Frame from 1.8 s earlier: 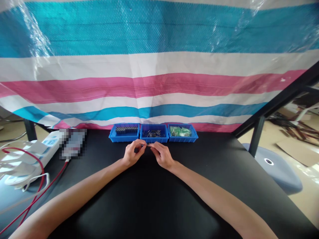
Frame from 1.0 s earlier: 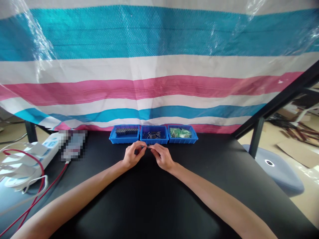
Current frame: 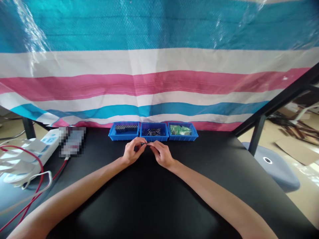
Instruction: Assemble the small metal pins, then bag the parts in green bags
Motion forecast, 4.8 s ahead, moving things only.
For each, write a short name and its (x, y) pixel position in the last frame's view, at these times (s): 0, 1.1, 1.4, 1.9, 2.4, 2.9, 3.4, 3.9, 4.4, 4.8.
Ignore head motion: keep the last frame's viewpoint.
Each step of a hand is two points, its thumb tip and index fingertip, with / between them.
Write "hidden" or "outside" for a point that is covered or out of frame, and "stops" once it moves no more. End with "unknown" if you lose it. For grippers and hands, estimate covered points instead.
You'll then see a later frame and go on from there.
left hand: (145, 146)/(144, 142) (139, 146)/(144, 146) (147, 145)/(149, 143) (144, 141)/(145, 144) (145, 142)/(145, 146) (142, 140)/(144, 144) (142, 141)/(144, 144) (136, 150)/(134, 148) (134, 145)/(136, 141) (136, 147)/(137, 146)
right hand: (152, 147)/(147, 145) (151, 147)/(149, 147) (154, 145)/(150, 144) (149, 148)/(150, 153) (160, 137)/(156, 136) (159, 145)/(160, 145) (161, 145)/(162, 144) (162, 147)/(161, 148) (161, 148)/(158, 149) (157, 151)/(156, 152)

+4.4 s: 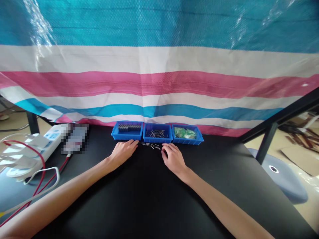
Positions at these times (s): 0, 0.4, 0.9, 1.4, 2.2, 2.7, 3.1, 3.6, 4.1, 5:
left hand: (137, 146)/(139, 142) (139, 148)/(140, 147) (150, 145)/(151, 141) (150, 146)/(152, 145) (145, 144)/(148, 143) (148, 145)/(152, 141) (147, 145)/(151, 143) (147, 146)/(149, 143) (148, 144)/(148, 144) (144, 144)/(147, 140)
right hand: (164, 151)/(162, 152) (161, 154)/(159, 155) (159, 144)/(158, 146) (158, 146)/(155, 146) (157, 144)/(155, 146) (157, 144)/(155, 145) (157, 146)/(154, 146) (154, 149)/(150, 147) (156, 147)/(153, 147) (154, 148)/(152, 152)

